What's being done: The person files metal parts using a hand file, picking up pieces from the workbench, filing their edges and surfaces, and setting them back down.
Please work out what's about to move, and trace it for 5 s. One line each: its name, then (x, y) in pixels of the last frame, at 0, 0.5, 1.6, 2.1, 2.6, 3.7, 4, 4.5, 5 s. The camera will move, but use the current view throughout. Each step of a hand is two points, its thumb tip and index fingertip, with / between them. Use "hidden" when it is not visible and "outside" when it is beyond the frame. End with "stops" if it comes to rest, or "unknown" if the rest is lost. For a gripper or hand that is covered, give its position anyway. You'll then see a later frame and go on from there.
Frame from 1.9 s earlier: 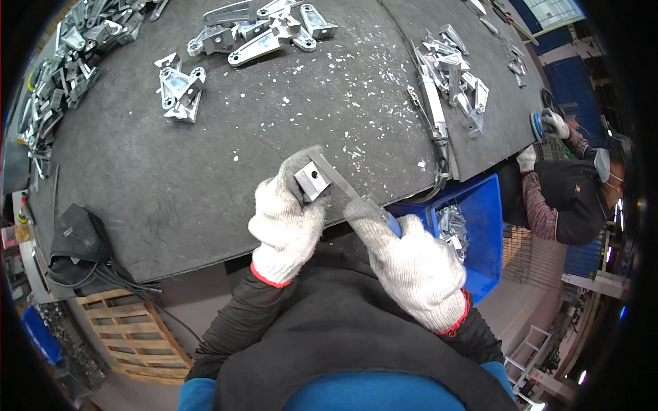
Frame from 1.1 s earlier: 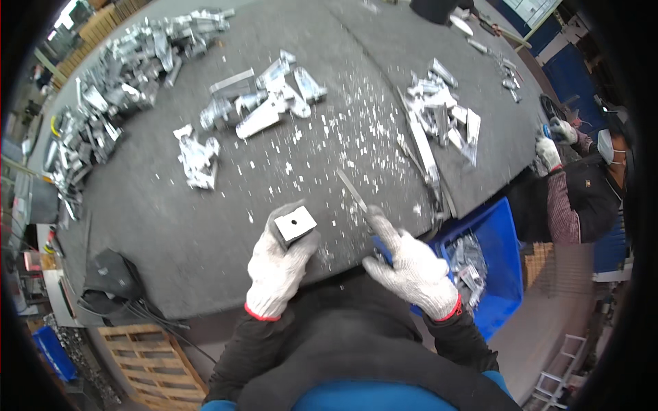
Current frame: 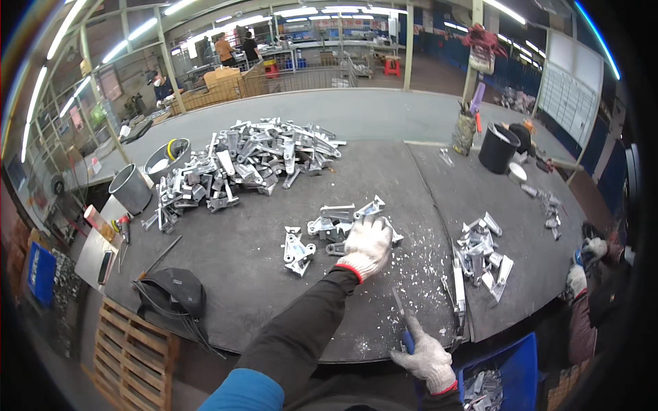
hand file with blue handle: (404, 320) (412, 322) (413, 327) (373, 357) (367, 365) (340, 377) (347, 371) (361, 362) (374, 350)
cast metal bracket: hidden (373, 242) (346, 364) (342, 332) (343, 340) (340, 342) (339, 342) (345, 341) (352, 336)
left hand: (384, 242)/(382, 232) (388, 261)/(387, 253) (340, 364)/(347, 348) (351, 346)/(357, 320) (352, 354)/(357, 329) (358, 351)/(354, 327) (357, 351)/(354, 327) (359, 351)/(357, 328) (365, 347)/(362, 325)
right hand: (392, 357)/(411, 316) (397, 352)/(416, 312) (394, 352)/(421, 316) (371, 405)/(383, 360) (364, 407)/(375, 365) outside/(348, 374) (362, 405)/(352, 367) (370, 400)/(368, 361) (383, 390)/(374, 354)

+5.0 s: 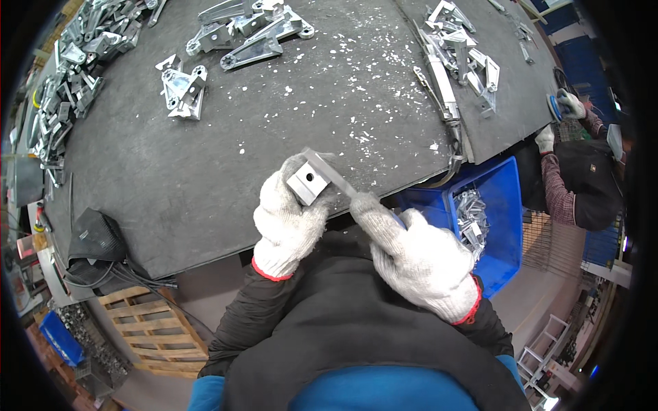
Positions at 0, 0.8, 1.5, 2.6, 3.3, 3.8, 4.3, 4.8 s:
hand file with blue handle: (352, 193) (345, 230) (341, 234) (340, 253) (358, 238) (346, 241) (353, 225) (369, 200)
cast metal bracket: (309, 180) (293, 188) (294, 191) (293, 202) (294, 200) (294, 198) (298, 192) (309, 177)
left hand: (336, 191)/(320, 157) (323, 187)/(308, 162) (327, 189)/(312, 165) (331, 196)/(310, 171) (332, 196)/(308, 170) (332, 195)/(311, 170) (331, 190)/(314, 163) (336, 178)/(318, 155)
right hand: (383, 253)/(355, 202) (373, 277)/(353, 237) (371, 277)/(351, 252) (373, 301)/(342, 243) (375, 298)/(358, 239) (375, 280)/(351, 256) (381, 265)/(361, 237) (393, 249)/(373, 224)

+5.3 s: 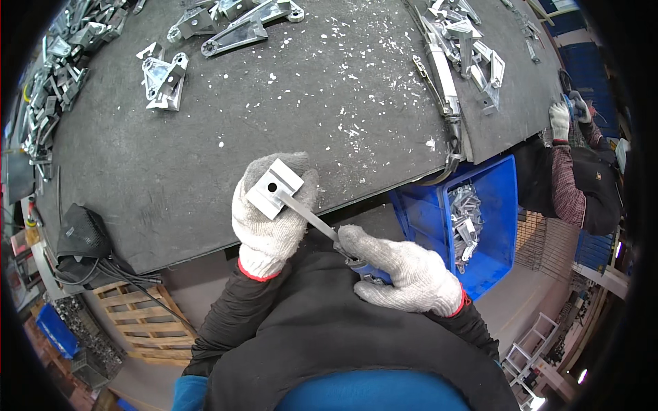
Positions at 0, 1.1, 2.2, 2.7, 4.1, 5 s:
hand file with blue handle: (333, 235) (360, 205) (360, 166) (359, 218) (318, 250) (348, 200)
cast metal bracket: (275, 189) (484, 16) hidden hidden hidden hidden
cast metal bracket: (234, 38) (234, 38) (205, 128) (274, 187) (285, 201) (294, 185)
left hand: (312, 180)/(295, 160) (500, 51)/(476, 12) (250, 127)/(223, 91) (299, 200)/(308, 156) (317, 195)/(307, 161) (321, 192)/(307, 158)
right hand: (361, 290)/(345, 233) (359, 221)/(357, 174) (360, 225)/(368, 160) (371, 269)/(373, 214) (360, 305)/(329, 236) (380, 249)/(349, 223)

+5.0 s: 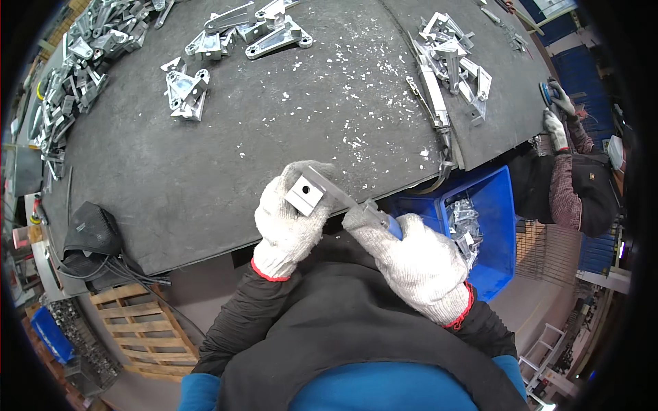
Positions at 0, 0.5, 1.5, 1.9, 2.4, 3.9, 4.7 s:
hand file with blue handle: (354, 204) (366, 196) (371, 218) (360, 243) (368, 238) (349, 227) (355, 234)
cast metal bracket: (305, 192) (308, 190) (302, 205) (322, 201) (323, 204) (321, 201) (317, 206)
left hand: (329, 199)/(317, 169) (330, 193)/(316, 167) (324, 204)/(311, 170) (324, 199)/(327, 165) (328, 198)/(335, 173) (321, 196)/(327, 172) (316, 203)/(309, 173)
right hand: (384, 249)/(355, 224) (394, 243)/(370, 209) (383, 273)/(377, 225) (379, 294)/(368, 246) (384, 294)/(376, 242) (373, 286)/(359, 236) (378, 293)/(369, 234)

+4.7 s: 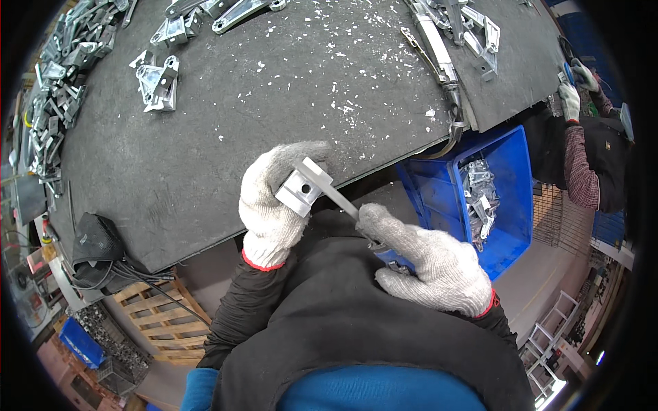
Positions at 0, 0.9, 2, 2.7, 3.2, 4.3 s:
hand file with blue handle: (354, 214) (347, 213) (367, 186) (345, 213) (340, 223) (368, 124)
cast metal bracket: (304, 187) (307, 186) (318, 167) (308, 178) (298, 185) hidden
cast metal bracket: (244, 11) (244, 11) (244, 11) (244, 11) (244, 11) outside
left hand: (304, 183)/(293, 149) (313, 178)/(314, 145) (322, 166)/(327, 139) (314, 172)/(315, 143) (300, 181)/(296, 149) (274, 17)/outside
right hand: (381, 280)/(370, 212) (388, 268)/(356, 227) (402, 238)/(367, 209) (382, 280)/(359, 214) (386, 282)/(346, 222) (372, 189)/(368, 115)

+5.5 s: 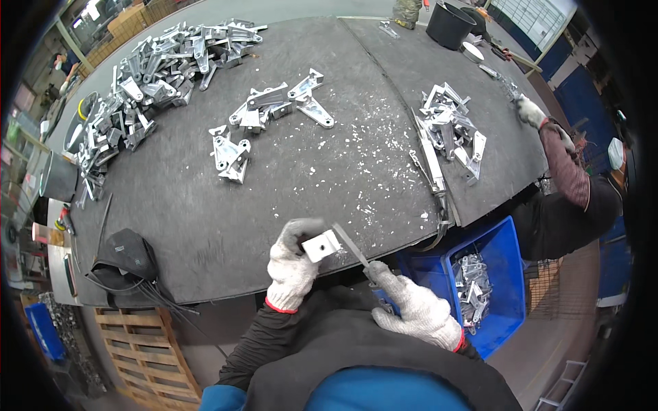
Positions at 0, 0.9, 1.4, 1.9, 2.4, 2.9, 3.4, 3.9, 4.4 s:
hand file with blue handle: (366, 265) (358, 282) (355, 281) (357, 280) (349, 281) stops
left hand: (323, 242)/(316, 220) (335, 253)/(337, 235) (338, 255)/(338, 237) (333, 253)/(328, 231) (333, 255)/(336, 235) (332, 254)/(334, 235) stops
right hand: (376, 320)/(374, 267) (377, 332)/(365, 286) (376, 329)/(362, 285) (377, 329)/(364, 287) (370, 329)/(353, 288) stops

